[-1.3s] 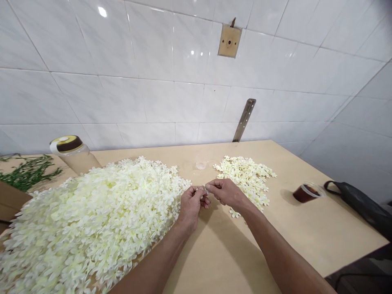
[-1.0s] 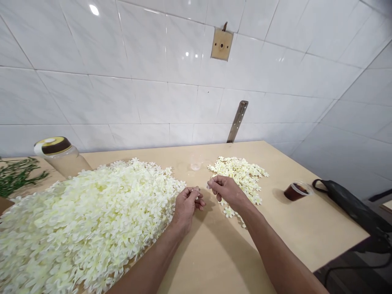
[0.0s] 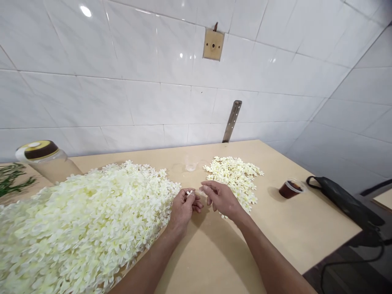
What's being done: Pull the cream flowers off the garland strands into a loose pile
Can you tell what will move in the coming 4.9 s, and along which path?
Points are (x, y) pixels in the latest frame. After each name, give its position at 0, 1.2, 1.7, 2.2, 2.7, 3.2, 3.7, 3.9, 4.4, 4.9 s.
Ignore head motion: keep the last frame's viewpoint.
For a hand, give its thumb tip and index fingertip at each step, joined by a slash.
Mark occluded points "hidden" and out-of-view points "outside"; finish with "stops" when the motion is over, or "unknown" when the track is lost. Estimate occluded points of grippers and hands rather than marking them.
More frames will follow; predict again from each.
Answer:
cream flower garland strand: (192, 194) (195, 197) (199, 195) (208, 203) (208, 202) (206, 200) (194, 191) (192, 191) (196, 195) (197, 196)
left hand: (197, 191)/(195, 191) (200, 193)/(195, 191) (205, 197)/(203, 194) (213, 205)/(213, 200) (213, 206)/(209, 197) (207, 197)/(206, 203) (194, 189)/(192, 196) (192, 186)/(192, 194) (195, 189)/(194, 198) (197, 190)/(195, 201)
right hand: (205, 187)/(203, 187) (236, 221)/(233, 225) (226, 199)/(222, 198) (216, 201)/(210, 208) (210, 200)/(215, 209) (208, 193)/(212, 205) (195, 188)/(198, 195) (193, 188)/(199, 197) (197, 192)/(202, 203) (199, 190)/(204, 203)

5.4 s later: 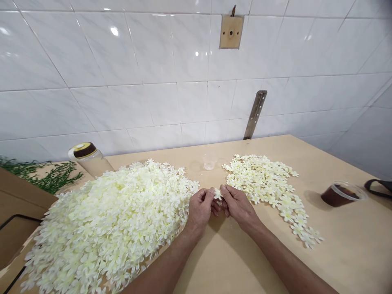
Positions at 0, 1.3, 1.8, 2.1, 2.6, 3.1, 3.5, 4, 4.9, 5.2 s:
cream flower garland strand: (217, 194) (215, 194) (215, 195) (216, 195) (206, 191) (213, 193) (214, 192) (212, 196) (213, 192) (212, 190)
left hand: (215, 188)/(216, 199) (206, 187)/(205, 191) (205, 187)/(205, 193) (207, 187)/(207, 193) (203, 185)/(206, 191) (210, 187)/(211, 193) (212, 188)/(213, 196) stops
right hand: (221, 187)/(226, 202) (226, 182)/(225, 192) (227, 181)/(228, 195) (229, 180)/(229, 191) (207, 185)/(208, 193) (212, 188)/(220, 199) (215, 184)/(222, 200) (211, 191)/(215, 198) (213, 183)/(221, 197) (215, 183)/(220, 198)

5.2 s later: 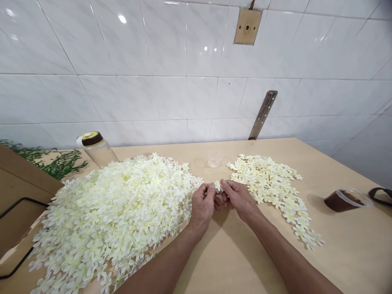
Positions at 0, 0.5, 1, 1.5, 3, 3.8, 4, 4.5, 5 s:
cream flower garland strand: (218, 187) (218, 189) (216, 185) (219, 186) (203, 176) (214, 187) (215, 189) stops
left hand: (216, 184)/(217, 193) (218, 184)/(218, 193) (213, 181)/(214, 191) (214, 181)/(210, 185) (231, 207)/(233, 205) (210, 180)/(211, 182) (213, 183)/(213, 184) (215, 182)/(215, 188) (214, 182)/(214, 192)
right hand: (221, 180)/(226, 196) (217, 184)/(224, 198) (216, 188)/(219, 196) (223, 183)/(224, 189) (201, 170)/(205, 177) (214, 179)/(216, 189) (214, 183)/(216, 191) (216, 182)/(220, 193) (218, 184)/(221, 196)

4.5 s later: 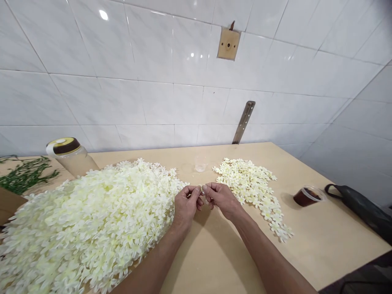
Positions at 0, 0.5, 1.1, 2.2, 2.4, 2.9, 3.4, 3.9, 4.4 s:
left hand: (202, 188)/(201, 194) (201, 188)/(201, 197) (203, 189)/(202, 196) (199, 186)/(200, 194) (195, 184)/(195, 193) (195, 182)/(196, 191) (200, 189)/(199, 195) (201, 188)/(203, 195) (198, 186)/(197, 194)

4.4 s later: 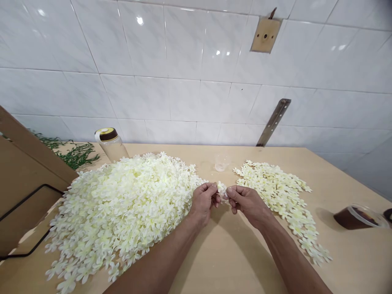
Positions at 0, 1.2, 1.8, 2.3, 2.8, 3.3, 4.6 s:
right hand: (227, 189)/(227, 200) (226, 190)/(223, 197) (226, 189)/(225, 197) (225, 190)/(225, 198) (225, 189)/(229, 203) (225, 191)/(228, 201) (231, 184)/(232, 193)

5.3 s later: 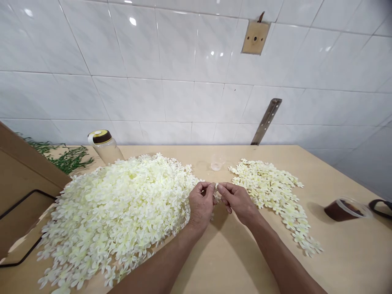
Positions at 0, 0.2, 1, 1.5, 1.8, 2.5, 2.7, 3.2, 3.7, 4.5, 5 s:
left hand: (215, 184)/(213, 188) (215, 184)/(213, 189) (214, 184)/(213, 190) (213, 183)/(214, 190) (213, 182)/(211, 188) (209, 180)/(209, 188) (209, 179)/(209, 186) (216, 183)/(215, 189) (218, 184)/(218, 192) (208, 177)/(207, 188) (210, 180)/(210, 188)
right hand: (220, 186)/(216, 190) (217, 187)/(219, 195) (232, 190)/(234, 196) (217, 185)/(219, 196) (220, 184)/(220, 193) (227, 182)/(228, 195) (222, 187)/(220, 186) (220, 185)/(220, 194) (219, 186)/(223, 197) (221, 184)/(223, 198) (221, 184)/(220, 192)

